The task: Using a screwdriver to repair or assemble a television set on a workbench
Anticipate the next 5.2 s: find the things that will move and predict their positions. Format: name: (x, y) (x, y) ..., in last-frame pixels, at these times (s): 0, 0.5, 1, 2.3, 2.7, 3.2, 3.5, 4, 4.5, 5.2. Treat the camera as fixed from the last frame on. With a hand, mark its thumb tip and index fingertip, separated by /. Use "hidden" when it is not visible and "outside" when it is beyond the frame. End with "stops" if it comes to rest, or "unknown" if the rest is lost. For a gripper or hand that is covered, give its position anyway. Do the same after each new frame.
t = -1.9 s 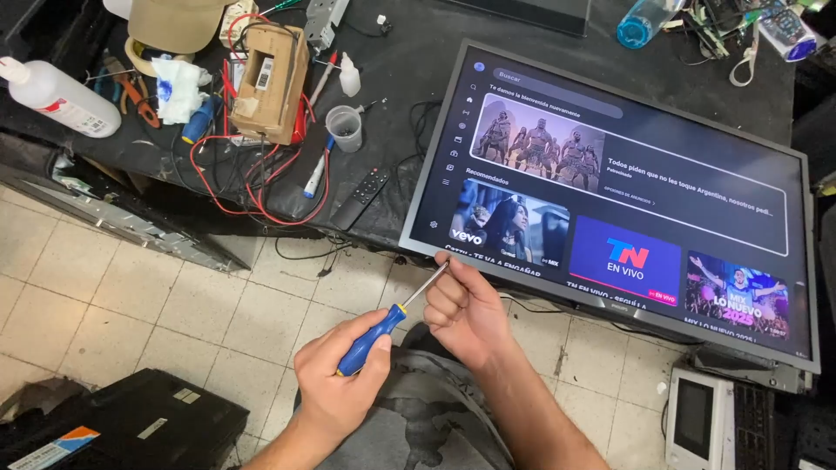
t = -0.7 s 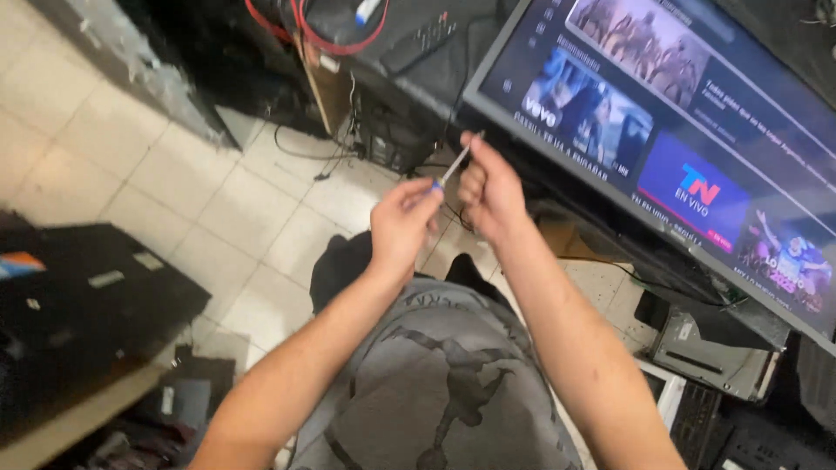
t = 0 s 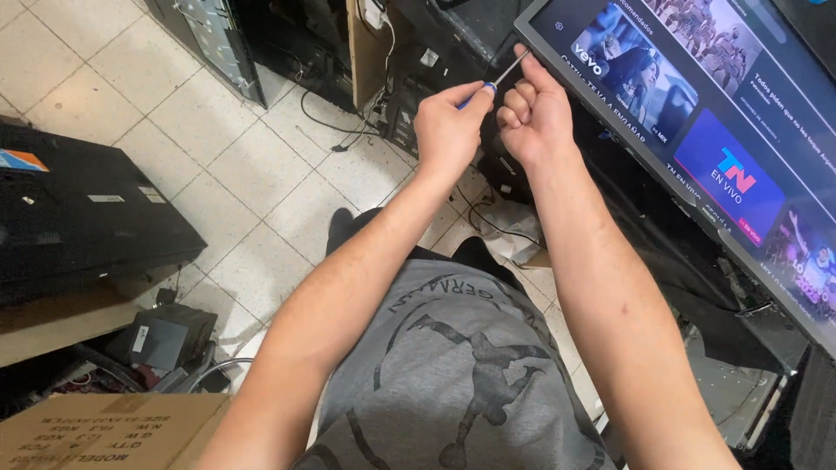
blue and yellow screwdriver: (489, 89) (489, 84) (483, 96) (485, 86) (490, 83) (493, 79) (493, 128) (469, 168) (460, 194) (525, 212)
handful of small black screws: hidden hidden hidden hidden hidden (520, 133) (539, 177) (523, 207) hidden hidden
left hand: (488, 89)/(488, 84) (489, 80)/(492, 85) (444, 71)/(481, 113) (513, 111)/(453, 69) (485, 122)/(482, 70) (471, 82)/(478, 108) (468, 137)/(465, 153) (438, 177)/(441, 180) (438, 200)/(439, 200) (512, 231)/(504, 219)
right hand: (526, 56)/(521, 46) (528, 52)/(516, 51) (517, 55)/(500, 55) (508, 51)/(493, 61) (510, 47)/(498, 65) (531, 116)/(525, 90) (547, 146)/(540, 125) (536, 169)/(524, 161) (546, 172)/(529, 166) (587, 176)/(569, 171)

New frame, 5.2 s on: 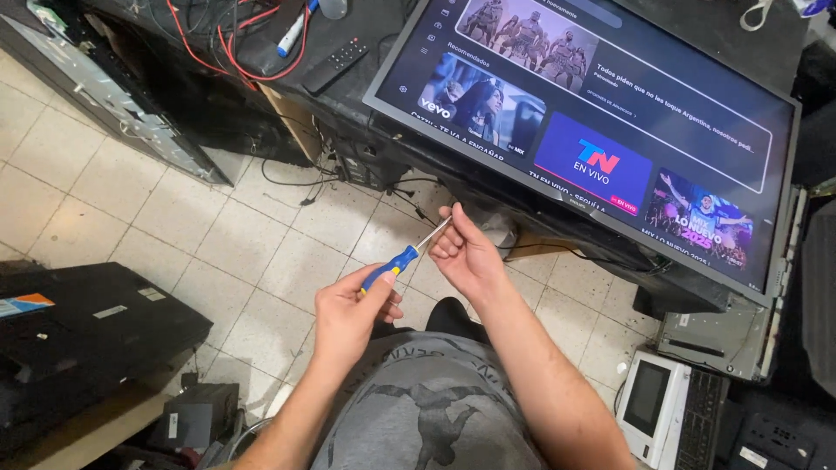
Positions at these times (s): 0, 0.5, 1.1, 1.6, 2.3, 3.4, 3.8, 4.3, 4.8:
blue and yellow screwdriver: (408, 255) (422, 218) (449, 210) (450, 206) (444, 207) (449, 208) (453, 210) (447, 211) (447, 207)
left hand: (389, 279)/(389, 267) (416, 241)/(414, 235) (439, 235)/(439, 228) (440, 231)/(442, 226) (432, 223)/(442, 232) (454, 242)/(429, 217) (455, 240)/(438, 216) (438, 226)/(436, 231) (442, 207)/(449, 212)
right hand: (457, 206)/(442, 207) (447, 167)/(436, 160) (473, 164)/(465, 151) (472, 163)/(463, 151) (457, 169)/(445, 179) (457, 180)/(449, 186) (462, 178)/(449, 181) (472, 206)/(459, 197) (531, 240)/(515, 213)

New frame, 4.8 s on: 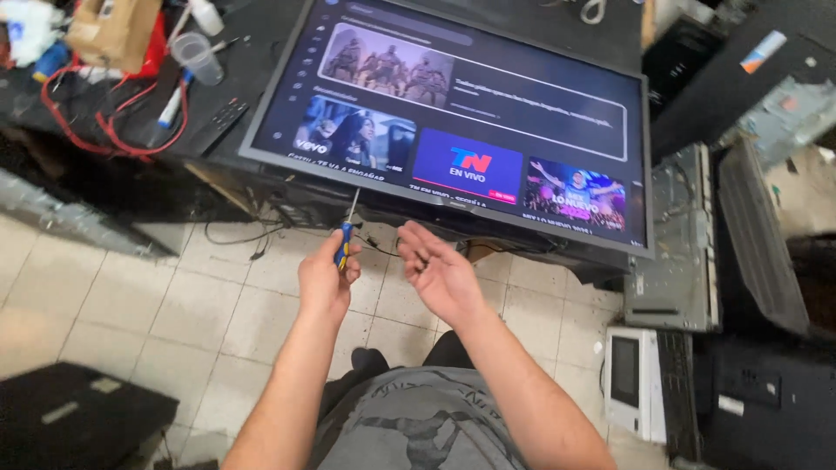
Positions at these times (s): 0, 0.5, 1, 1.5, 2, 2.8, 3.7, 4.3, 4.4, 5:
blue and yellow screwdriver: (346, 231) (385, 291) (434, 321) (439, 327) (437, 328) (419, 245) (415, 240) (417, 237) (407, 250) (412, 250)
left hand: (340, 232)/(351, 235) (378, 296)/(389, 295) (434, 338)/(436, 326) (441, 347)/(439, 332) (435, 345)/(439, 333) (414, 255)/(420, 250) (419, 249)/(419, 241) (418, 259)/(415, 242) (424, 251)/(400, 240) (432, 270)/(394, 252)
right hand: (425, 245)/(410, 223) (458, 239)/(453, 242) (462, 263)/(446, 256) (466, 264)/(443, 264) (460, 269)/(436, 268) (428, 207)/(407, 195) (421, 200)/(407, 201) (407, 213)/(414, 231) (409, 214)/(412, 225) (417, 216)/(414, 225)

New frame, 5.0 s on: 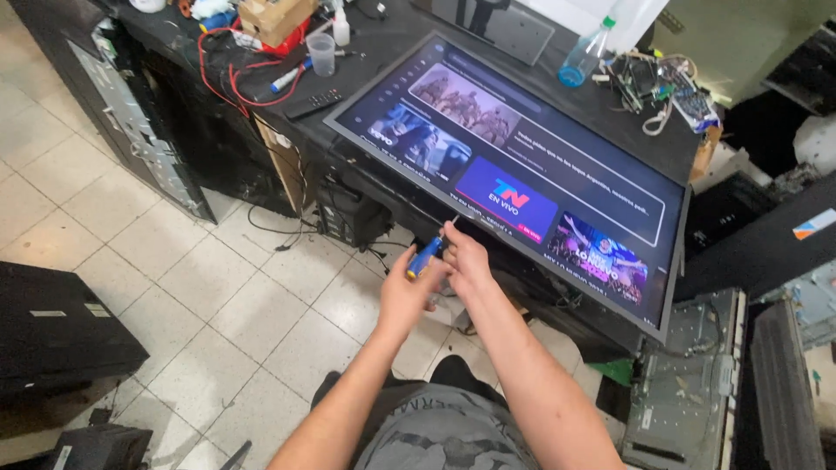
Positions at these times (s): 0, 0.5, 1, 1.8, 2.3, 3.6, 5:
blue and yellow screwdriver: (431, 249) (434, 251) (432, 246) (430, 249) (432, 249) (454, 283) (420, 318)
left hand: (444, 266)/(414, 245) (408, 253)/(428, 273) (431, 270)/(424, 247) (431, 269)/(417, 260) (415, 259)/(424, 272) (435, 295)/(435, 293) (396, 323)/(403, 325)
right hand: (445, 222)/(440, 232) (448, 223)/(438, 228) (448, 222)/(437, 223) (448, 224)/(437, 225) (450, 223)/(439, 224) (509, 273)/(491, 276) (477, 277)/(455, 288)

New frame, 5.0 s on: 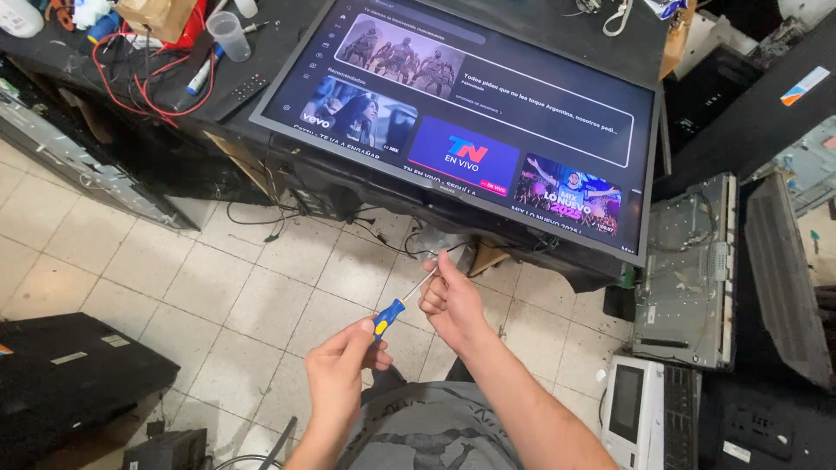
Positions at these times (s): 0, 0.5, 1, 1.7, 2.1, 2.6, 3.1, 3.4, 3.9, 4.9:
blue and yellow screwdriver: (395, 308) (403, 304) (442, 277) (453, 253) (452, 252) (448, 252) (454, 253) stops
left hand: (368, 324)/(379, 320) (381, 321)/(390, 316) (439, 297)/(433, 290) (445, 272)/(445, 270) (451, 269)/(443, 264) (415, 268)/(460, 276) (430, 266)/(466, 275) (461, 285)/(449, 256) (455, 281)/(447, 256) (453, 262)/(461, 274)
right hand: (444, 251)/(425, 267) (443, 246)/(428, 264) (454, 226)/(442, 226) (467, 214)/(456, 203) (463, 216)/(451, 216) (460, 221)/(452, 227) (463, 219)/(453, 229) (458, 225)/(455, 234) (458, 227)/(460, 236) (484, 251)/(476, 237)

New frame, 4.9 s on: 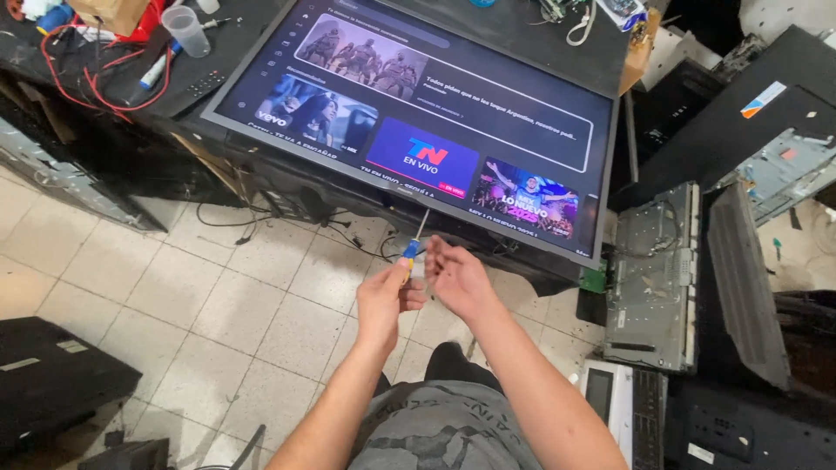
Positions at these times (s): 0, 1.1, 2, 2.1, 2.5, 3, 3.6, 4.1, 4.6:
blue and yellow screwdriver: (411, 249) (439, 307) (434, 313) (433, 314) (448, 305) (469, 283) (470, 275) stops
left hand: (406, 261)/(415, 273) (424, 324)/(431, 321) (413, 326)/(422, 335) (414, 324)/(422, 346) (449, 331)/(439, 315) (471, 305)/(467, 301) (474, 298)/(469, 293) (494, 303)/(455, 271) (498, 303)/(455, 272)
right hand: (441, 251)/(433, 237) (484, 270)/(479, 269) (476, 281)/(479, 280) (475, 281)/(476, 277) (476, 256)/(483, 265) (484, 240)/(478, 231) (486, 236)/(478, 229) (475, 242)/(467, 246) (473, 246)/(466, 252)

